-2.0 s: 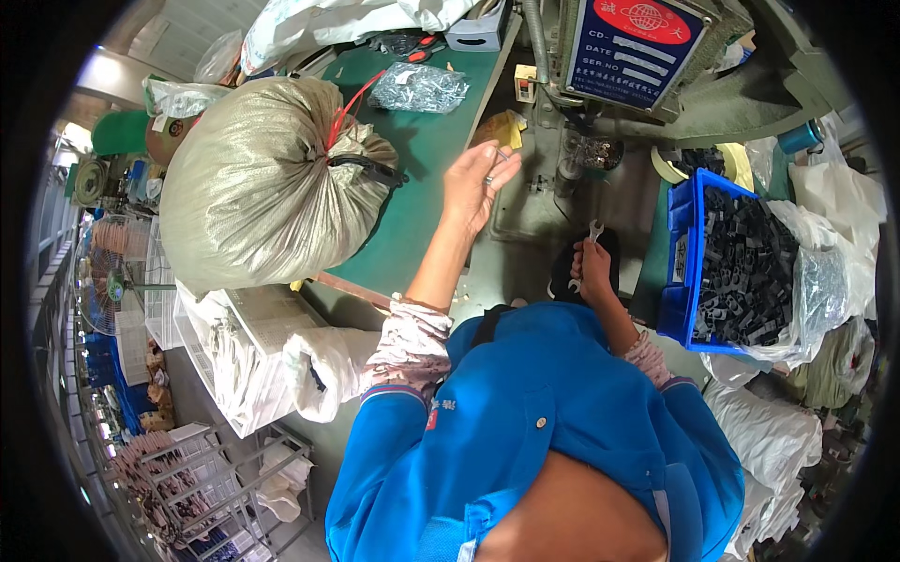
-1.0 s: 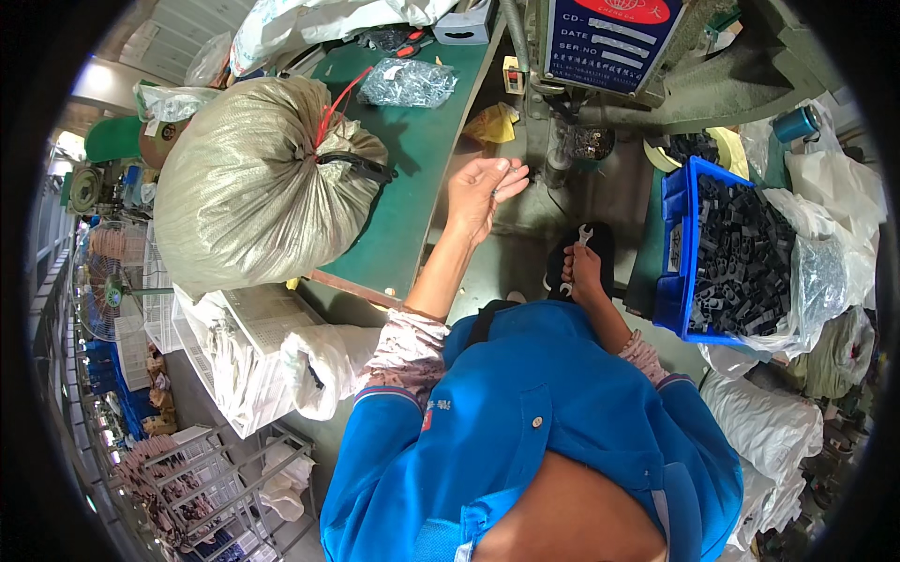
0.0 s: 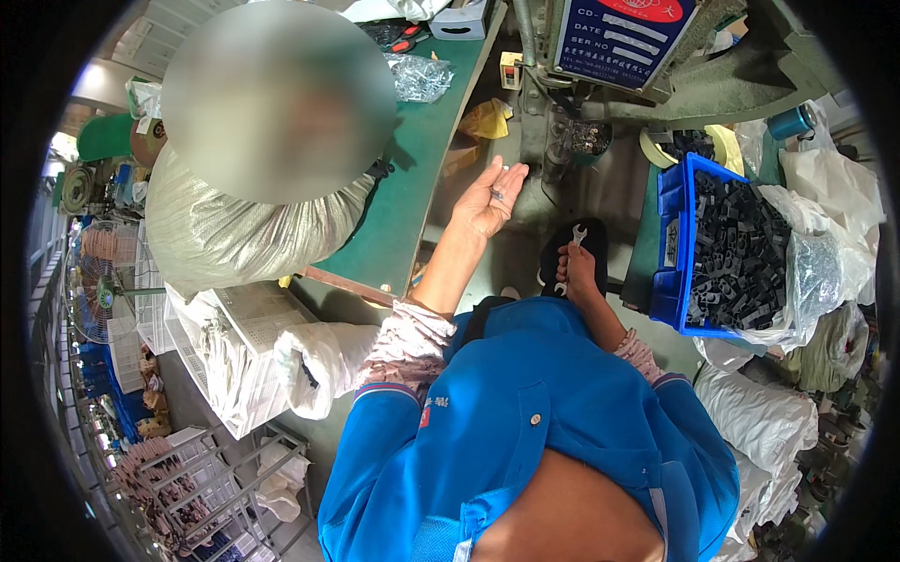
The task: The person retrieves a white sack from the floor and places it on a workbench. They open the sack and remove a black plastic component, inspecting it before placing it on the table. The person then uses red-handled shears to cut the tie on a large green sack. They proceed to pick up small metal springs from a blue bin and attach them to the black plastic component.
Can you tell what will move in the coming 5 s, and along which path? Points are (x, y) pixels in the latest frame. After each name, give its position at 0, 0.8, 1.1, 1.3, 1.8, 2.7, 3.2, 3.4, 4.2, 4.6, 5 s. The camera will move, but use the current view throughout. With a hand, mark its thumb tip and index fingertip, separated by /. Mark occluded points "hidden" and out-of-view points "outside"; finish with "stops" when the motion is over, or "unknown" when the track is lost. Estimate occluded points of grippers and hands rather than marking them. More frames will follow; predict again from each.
small silver wrench: (571, 260) (622, 262) (707, 309) (744, 341) (766, 145) hidden hidden hidden hidden hidden hidden
small metal machine parts: (498, 195) (618, 197) (690, 106) hidden hidden hidden hidden hidden hidden hidden hidden
left hand: (494, 157)/(505, 166) (627, 190)/(634, 180) (700, 98)/(701, 101) (711, 84)/(709, 93) (660, 170)/(663, 176) (477, 284)/(477, 280) (443, 312)/(445, 308) (398, 362)/(399, 357) (537, 429)/(545, 427) (410, 523)/(409, 519) (453, 500)/(458, 499)
right hand: (571, 241)/(561, 250) (618, 253)/(609, 263) (706, 303)/(694, 308) (743, 335)/(735, 330) (769, 150)/(768, 151) (726, 112)/(722, 107) (590, 282)/(585, 279) (522, 297)/(522, 293) (401, 361)/(405, 356) (354, 444)/(358, 438) (291, 476)/(296, 474)

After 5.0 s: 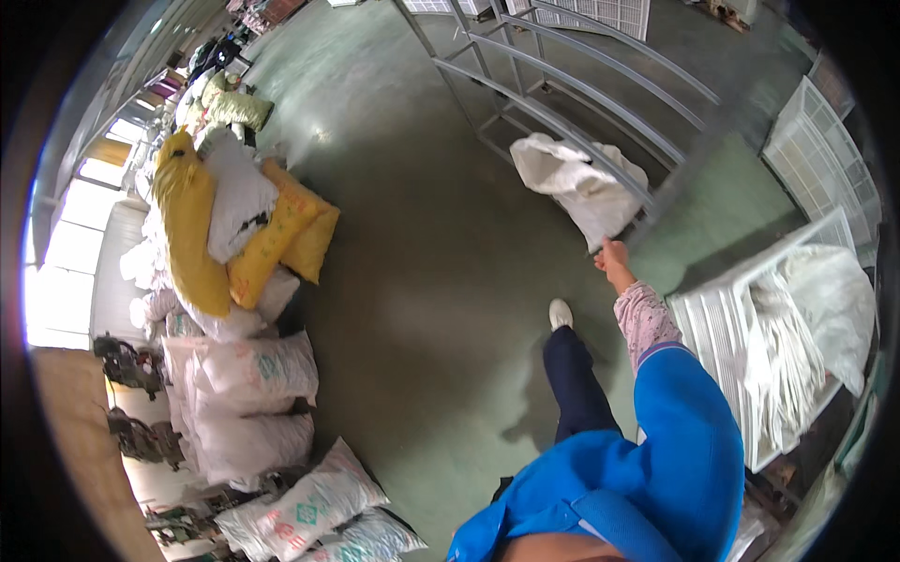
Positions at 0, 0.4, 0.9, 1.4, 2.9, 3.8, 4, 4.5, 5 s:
white woven sack of black parts: (584, 185) (584, 185) (557, 177) (500, 336) outside outside outside outside outside
curved black plastic handle: hidden hidden hidden (518, 444) hidden hidden hidden outside outside
left hand: (478, 512)/(476, 513) (429, 444)/(431, 440) (418, 294)/(417, 292) (474, 285)/(480, 283) outside unknown
right hand: (601, 236)/(600, 247) (618, 208)/(629, 213) (576, 255)/(578, 256) (534, 430)/(536, 422) outside/(478, 561) outside outside outside outside

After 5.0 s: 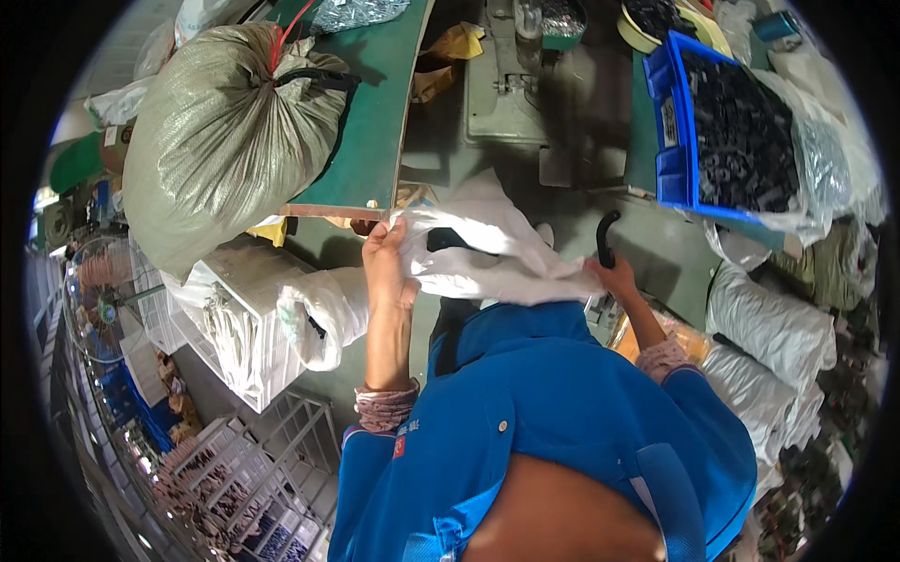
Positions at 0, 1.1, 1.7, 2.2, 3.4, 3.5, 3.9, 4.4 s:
white woven sack of black parts: (489, 250) (553, 176) (402, 153) (525, 210) (445, 151) (458, 153) (498, 122) (489, 108)
curved black plastic handle: (606, 253) hidden hidden (629, 269) (578, 160) (572, 152) (575, 127) (594, 130)
left hand: (404, 220)/(406, 225) (478, 185)/(466, 181) (338, 139)/(344, 144) (462, 248)/(459, 248) (382, 154)/(382, 145) (386, 157)/(384, 149) (432, 124)/(419, 127) (412, 102)/(412, 122)
right hand: (587, 265)/(602, 263) (526, 178)/(514, 177) (531, 178)/(523, 174) (625, 233)/(625, 244) (546, 169)/(556, 169) (551, 161)/(559, 160) (555, 127)/(564, 126) (578, 116)/(581, 121)

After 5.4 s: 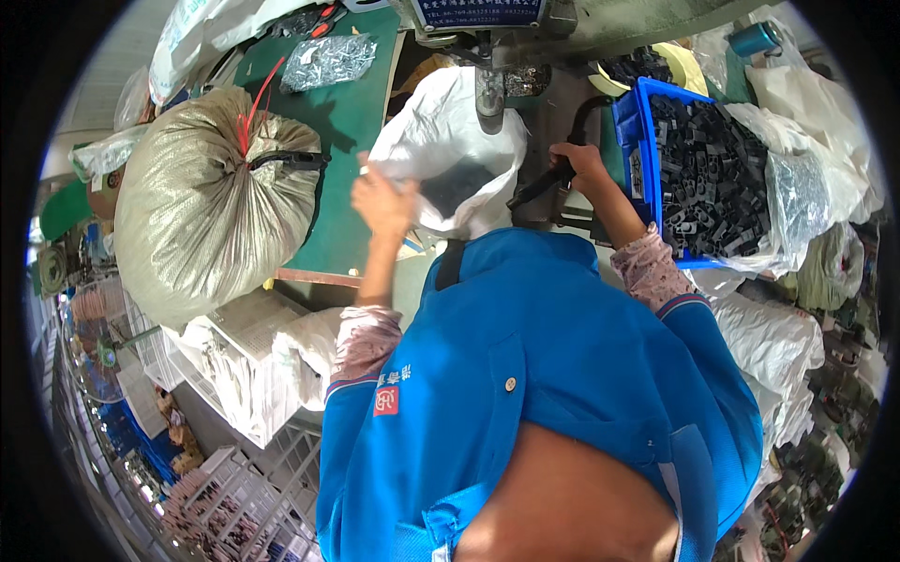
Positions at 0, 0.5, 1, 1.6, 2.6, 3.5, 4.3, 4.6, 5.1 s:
white woven sack of black parts: (450, 152) (446, 154) (458, 164) (436, 171) stops
curved black plastic handle: (571, 156) (507, 166) (574, 188) (525, 181) (517, 171) (493, 187) (487, 164) (479, 172) (498, 165)
curved black plastic handle: hidden hidden hidden (406, 198) (446, 224) (456, 244) (437, 232) (432, 225) (425, 232)
left hand: (410, 184)/(367, 162) (409, 182)/(399, 152) (388, 185)/(374, 160) (387, 194)/(394, 167) (442, 231)/(450, 212) (445, 238)/(481, 231) (424, 225)/(464, 221) (414, 210)/(458, 208) (407, 214)/(452, 212)
right hand: (550, 146)/(553, 150) (495, 187)/(497, 178) (552, 192)/(559, 189) (493, 200)/(500, 184) (507, 165)/(498, 169) (471, 186)/(467, 198) (485, 144)/(469, 151) (477, 151)/(468, 157) (505, 183)/(487, 158)

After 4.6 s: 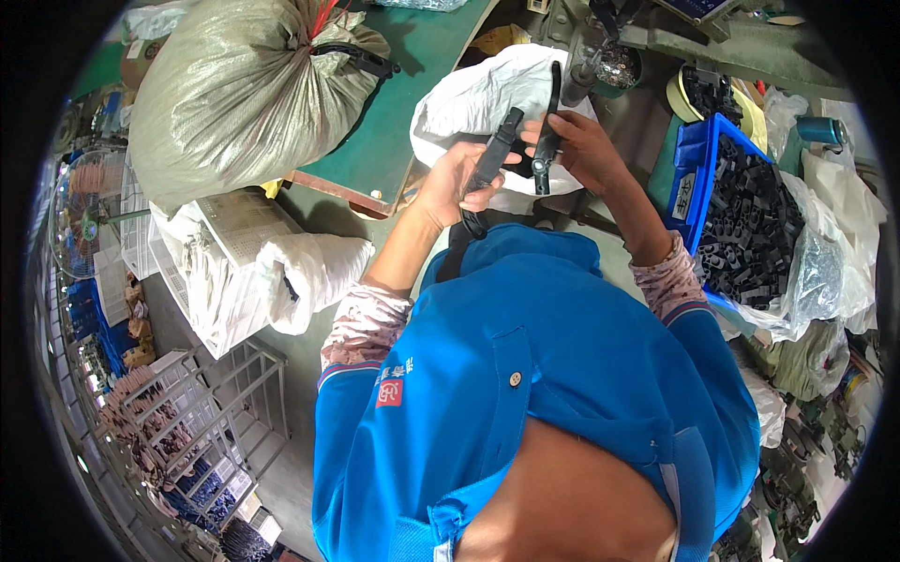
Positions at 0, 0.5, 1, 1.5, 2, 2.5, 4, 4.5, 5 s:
curved black plastic handle: (548, 133) (569, 134) (521, 172) (502, 174) (493, 188) (496, 189) (382, 109) (359, 95) (363, 84)
curved black plastic handle: (487, 166) (476, 170) (486, 158) (466, 162) (467, 172) (466, 168) (380, 118) (356, 105) (358, 97)
left hand: (476, 144)/(517, 159) (466, 146)/(509, 162) (506, 171)/(502, 154) (489, 182)/(484, 160) (489, 178)/(493, 175) (483, 194)/(493, 181) (394, 114)/(387, 97) (378, 89)/(377, 88) (366, 71)/(370, 74)
right hand: (556, 113)/(541, 116) (572, 152)/(559, 124) (548, 184)/(525, 154) (533, 168)/(516, 145) (526, 149)/(511, 144) (511, 127)/(496, 153) (428, 101)/(419, 112) (395, 68)/(392, 63) (405, 41)/(399, 61)

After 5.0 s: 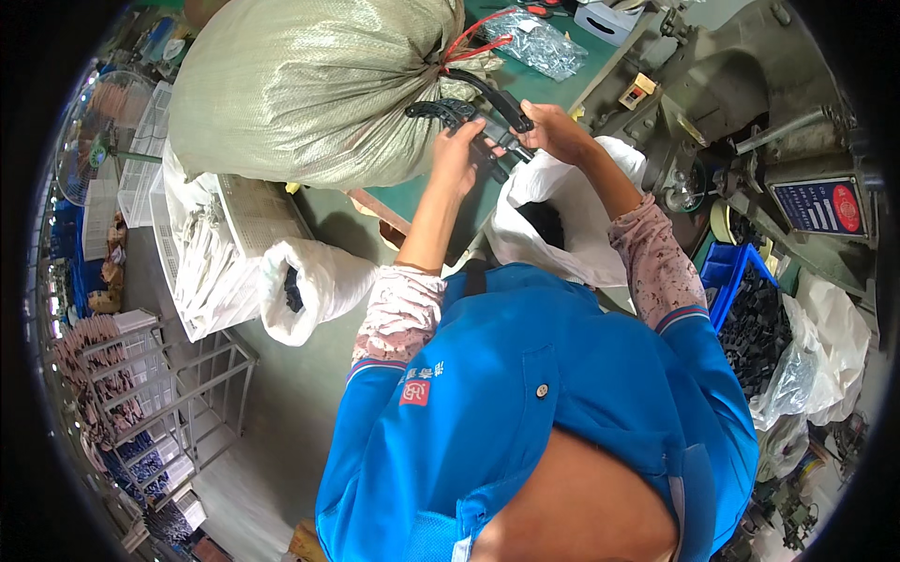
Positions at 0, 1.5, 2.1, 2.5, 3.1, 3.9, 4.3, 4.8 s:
curved black plastic handle: (474, 128) (467, 129) (535, 171) (603, 165) (603, 167) (546, 99) (547, 91) (547, 91)
curved black plastic handle: (464, 139) (459, 138) (524, 178) (576, 161) (574, 163) (527, 101) (531, 96) (523, 86)
curved black plastic handle with red string: (498, 98) (493, 100) (481, 103) (488, 96) (487, 100) (470, 113) stops
left hand: (483, 116)/(483, 119) (487, 129)/(476, 123) (544, 186)/(535, 175) (498, 128)/(486, 118) (495, 133)/(494, 119) (475, 149)/(473, 134) (463, 98)/(473, 102) (446, 65)/(457, 66)
right hand: (525, 101)/(509, 116) (518, 125)/(509, 115) (535, 223)/(537, 193) (582, 197)/(582, 191) (582, 197)/(585, 189) (534, 117)/(536, 117) (539, 125)/(556, 107) (657, 242)/(653, 234)

